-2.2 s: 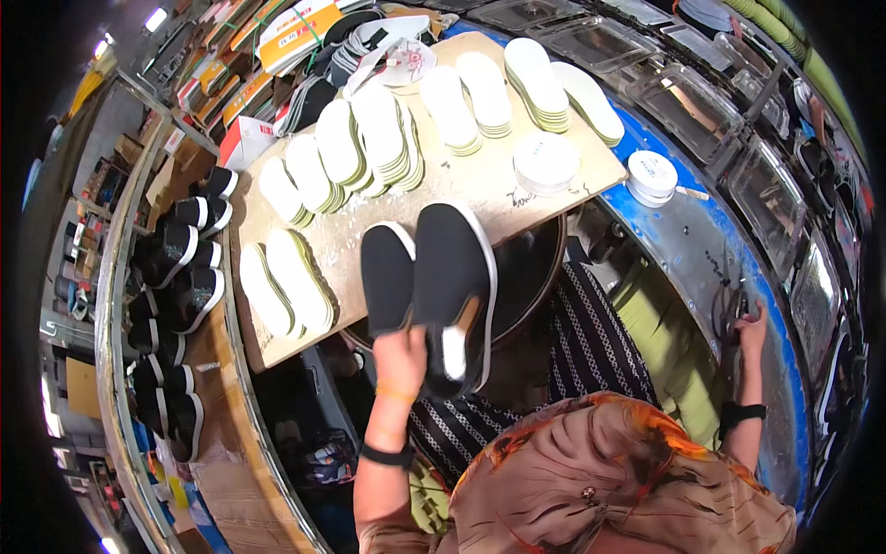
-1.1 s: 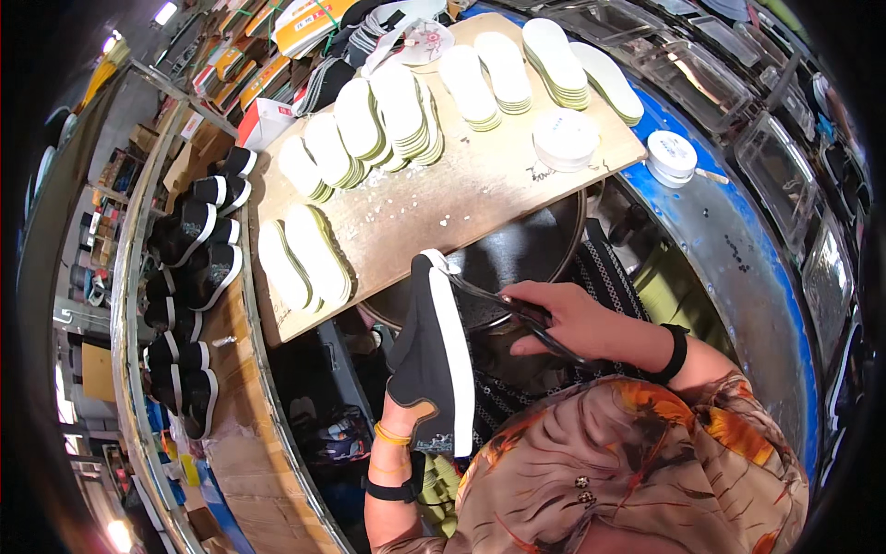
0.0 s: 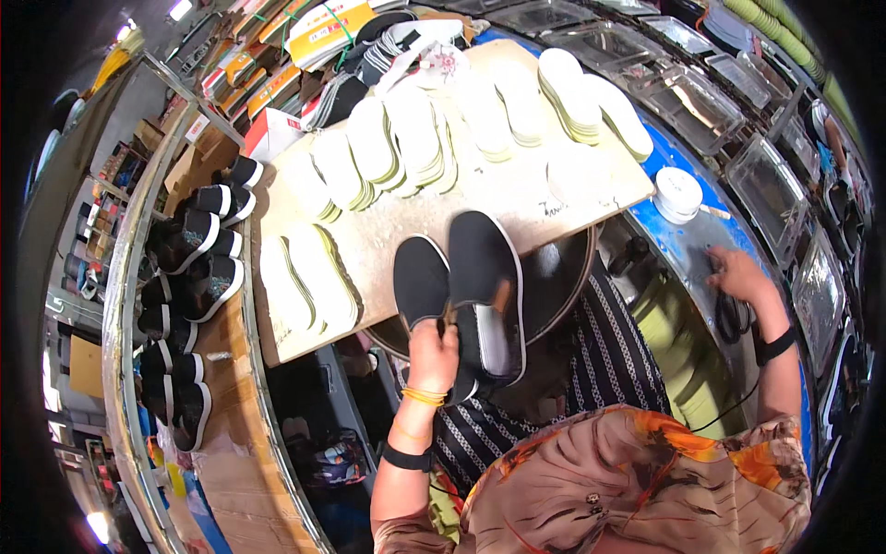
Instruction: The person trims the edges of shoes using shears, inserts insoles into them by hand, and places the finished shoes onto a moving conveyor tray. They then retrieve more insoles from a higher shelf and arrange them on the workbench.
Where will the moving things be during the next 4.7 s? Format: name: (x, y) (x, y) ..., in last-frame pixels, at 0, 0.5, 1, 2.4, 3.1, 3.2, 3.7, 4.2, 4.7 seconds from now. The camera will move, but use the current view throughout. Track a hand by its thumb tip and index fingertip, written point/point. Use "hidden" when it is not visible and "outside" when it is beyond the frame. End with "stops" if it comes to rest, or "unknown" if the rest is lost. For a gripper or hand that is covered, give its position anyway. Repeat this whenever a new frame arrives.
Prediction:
pair of black slip-on shoes with dark soles: (460, 298) (461, 287) (461, 287) (461, 287) (459, 270) (462, 268) (456, 277) (453, 275) (456, 288)
white and green insole: hidden (369, 132) (368, 119) (406, 366) (416, 315) (417, 312) (422, 285) (413, 277) (428, 332)
white and green insole: hidden (412, 122) (413, 116) (500, 333) hidden hidden hidden (488, 307) (501, 317)
left hand: (453, 325)/(442, 319) (317, 296)/(326, 290) (399, 169)/(385, 152) (444, 413)/(441, 384) (420, 309)/(418, 306) (428, 313)/(425, 311) (423, 337)/(418, 337) (413, 338)/(409, 330) (429, 378)/(421, 371)
right hand: (715, 282)/(715, 251) (504, 180)/(492, 159) (437, 169)/(437, 160) (527, 380)/(515, 372) (535, 356)/(533, 348) (536, 356)/(534, 348) (522, 364)/(520, 358) (494, 358)/(488, 349) (447, 389)/(444, 381)

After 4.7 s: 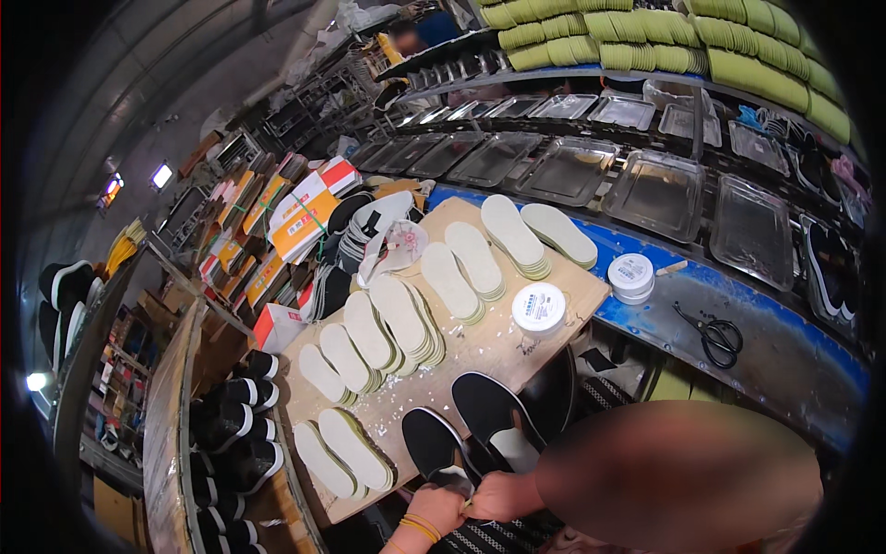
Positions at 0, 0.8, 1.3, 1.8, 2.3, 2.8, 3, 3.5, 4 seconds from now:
pair of black slip-on shoes with dark soles: (468, 436) (473, 439) (476, 440) (301, 513) hidden hidden hidden (285, 539) (285, 539)
white and green insole: (512, 447) (498, 442) (514, 448) (299, 509) hidden hidden hidden hidden hidden
pair of black slip-on shoes with dark soles: (828, 270) (828, 270) (828, 270) (828, 270) (828, 270) (807, 255) (811, 253) (764, 227) (483, 454)
left hand: (466, 510)/(458, 507) (471, 493)/(459, 481) (486, 450)/(474, 446) (285, 528)/(287, 528) (480, 476)/(480, 468) (504, 471)/(499, 484) (504, 470)/(502, 479) (537, 463)/(533, 455) (448, 479)/(428, 471)
right hand: (483, 515)/(479, 510) (528, 470)/(518, 463) (554, 465)/(536, 450) (649, 390)/(640, 371) (785, 303)/(785, 293) (822, 256)/(826, 259) (826, 253)/(830, 253) (787, 239)/(780, 234) (515, 492)/(511, 484)

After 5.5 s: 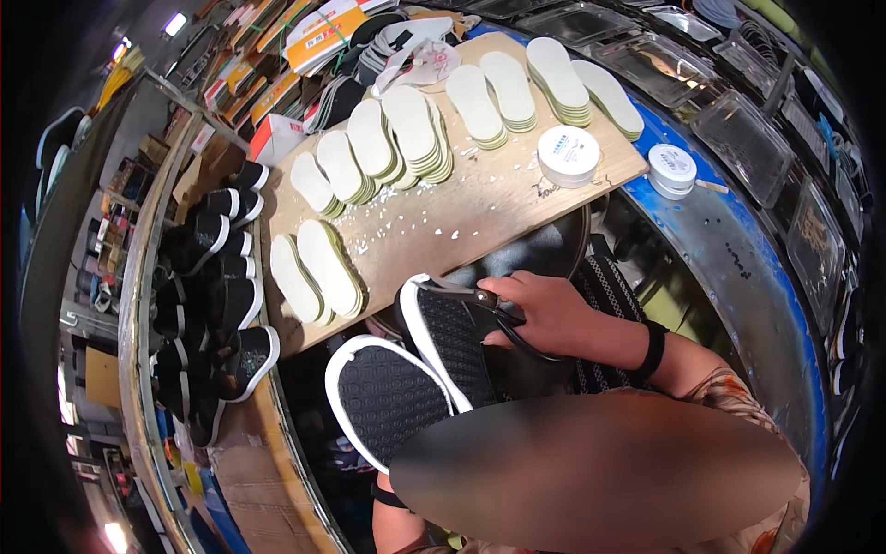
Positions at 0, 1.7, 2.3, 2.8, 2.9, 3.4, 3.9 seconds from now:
pair of black slip-on shoes with dark soles: (418, 374) (459, 284) stops
white and green insole: hidden (475, 103) (475, 103) (464, 103) (464, 102) (346, 205) (447, 372)
white and green insole: hidden (511, 86) (508, 76) (507, 85) (506, 85) (559, 70) (491, 363)
left hand: (382, 406)/(399, 383) (447, 299)/(436, 300) (297, 175)/(299, 177) (496, 148)/(483, 129) (493, 146)/(485, 132) (262, 243)/(277, 234) (456, 453)/(451, 423)
right hand: (493, 339)/(492, 289) (664, 221)/(661, 201) (521, 122)/(517, 117) (522, 135)/(521, 135) (521, 135)/(522, 136) (658, 69)/(643, 46) (576, 410)/(549, 396)

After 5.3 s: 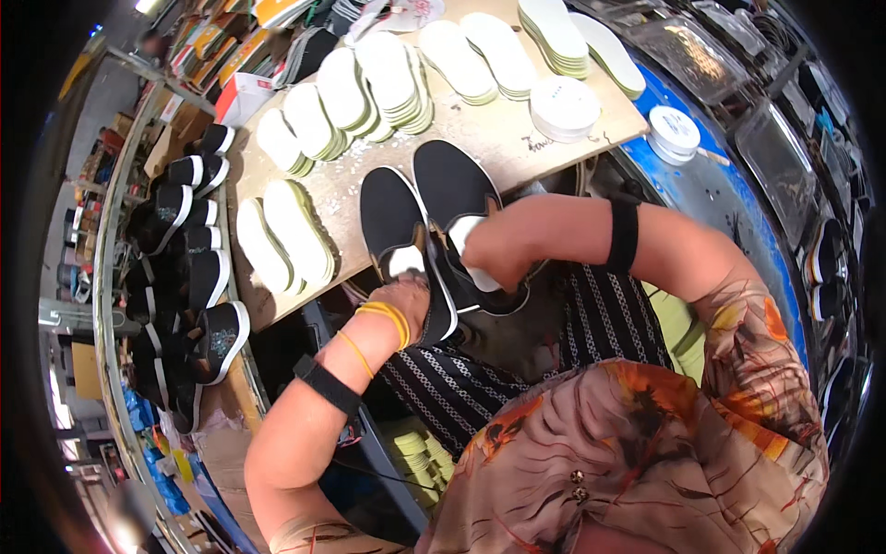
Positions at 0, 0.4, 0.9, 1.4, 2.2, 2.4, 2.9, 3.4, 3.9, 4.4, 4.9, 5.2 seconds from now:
pair of black slip-on shoes with dark soles: (436, 233) (435, 240) (345, 289) hidden hidden hidden hidden (213, 343) stops
stack of white and green insoles: hidden hidden hidden hidden hidden hidden hidden (671, 294) (528, 209) (491, 229) (496, 232) (551, 228)
stack of white and green insoles: hidden hidden hidden hidden hidden hidden hidden hidden (458, 216) (435, 237) (432, 234) (306, 267)
left hand: (408, 322)/(408, 287) (428, 271)/(416, 258) (313, 323)/(303, 314) (172, 242)/(166, 235) (518, 273)/(494, 253) (521, 269)/(496, 252) (538, 266)/(523, 248) (601, 290)/(612, 233) (498, 294)/(487, 262) (489, 287)/(424, 252) (475, 293)/(414, 254) (335, 312)/(276, 295)
right hand: (512, 275)/(499, 267) (493, 291)/(475, 278) (579, 248)/(557, 229) (650, 345)/(646, 337) (683, 368)/(687, 366) (675, 366)/(678, 366) (695, 381)/(693, 378) (695, 332)/(679, 309) (611, 252)/(584, 197) (517, 307)/(515, 237) (541, 317)/(523, 248) (655, 270)/(598, 189)

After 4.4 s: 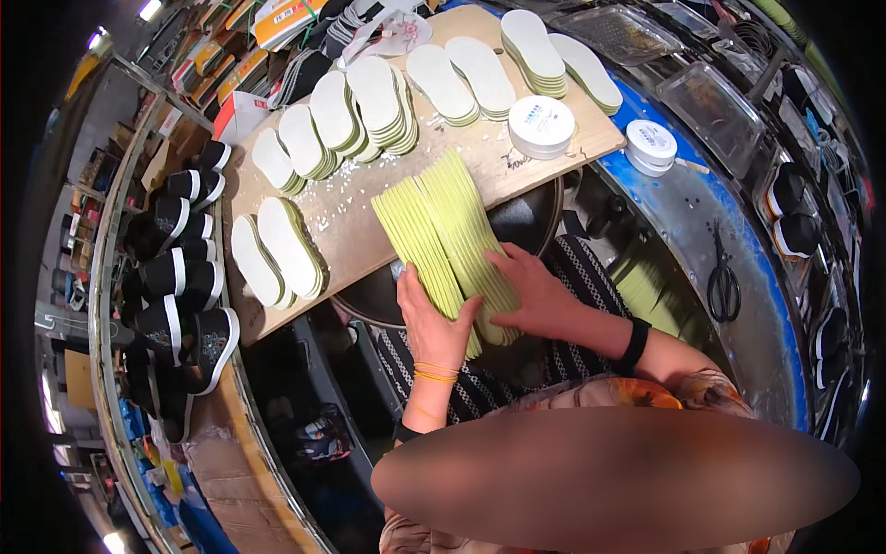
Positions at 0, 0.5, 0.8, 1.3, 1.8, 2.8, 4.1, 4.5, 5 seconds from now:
stack of white and green insoles: (471, 242) (475, 246) (522, 236) (428, 66) stops
stack of white and green insoles: (419, 252) (416, 248) (293, 277) (335, 282) (318, 254) (475, 301) (480, 62) stops
pair of black shoes with orange soles: (790, 211) (790, 211) (790, 211) (790, 211) (790, 211) (790, 211) (770, 132) (768, 136) (760, 109)
left hand: (471, 299)/(407, 266) (457, 305)/(398, 267) (323, 322)/(267, 304) (347, 328)/(317, 299) (355, 289)/(302, 281) (319, 256)/(261, 252) (431, 287)/(427, 285) (423, 288)/(419, 286) (437, 280)/(434, 277)
right hand: (498, 318)/(494, 251) (521, 327)/(502, 260) (626, 272)/(569, 199) (445, 76)/(442, 76) (426, 231)/(406, 180) (562, 306)/(513, 266) (744, 155)/(759, 142) (751, 155)/(752, 140) (772, 110)/(781, 126)

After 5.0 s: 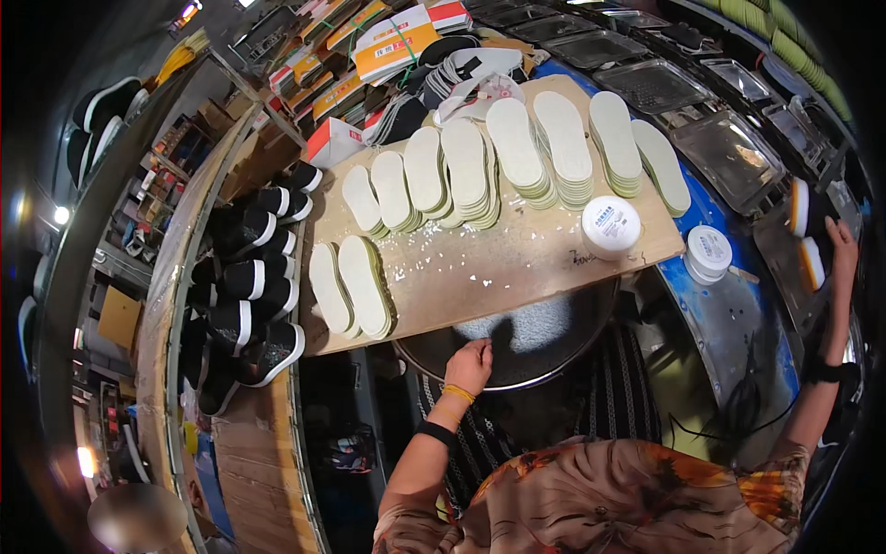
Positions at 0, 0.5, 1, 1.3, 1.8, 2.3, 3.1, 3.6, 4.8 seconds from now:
black-handled shears: (743, 395) (743, 395) (745, 362) (744, 383) (706, 368) (541, 377) (574, 405) (522, 400) (427, 403)
pair of black shoes with orange soles: (811, 233) (469, 335) (477, 334) (479, 332) (447, 348) (451, 415) (406, 367) (412, 370) outside
left hand: (491, 347)/(488, 343) (450, 363)/(425, 342) (456, 351)/(428, 334) (473, 349)/(443, 356) (436, 377)/(425, 379) (417, 436)/(421, 421) (395, 375)/(410, 366) (399, 383)/(427, 372) outside
right hand: (826, 223)/(833, 241) (499, 413)/(499, 402) (743, 380)/(751, 366) (747, 403)/(763, 381) (701, 360)/(694, 342) (548, 404)/(545, 363) (560, 423)/(560, 387) (528, 425)/(526, 390) (455, 411)/(447, 394)

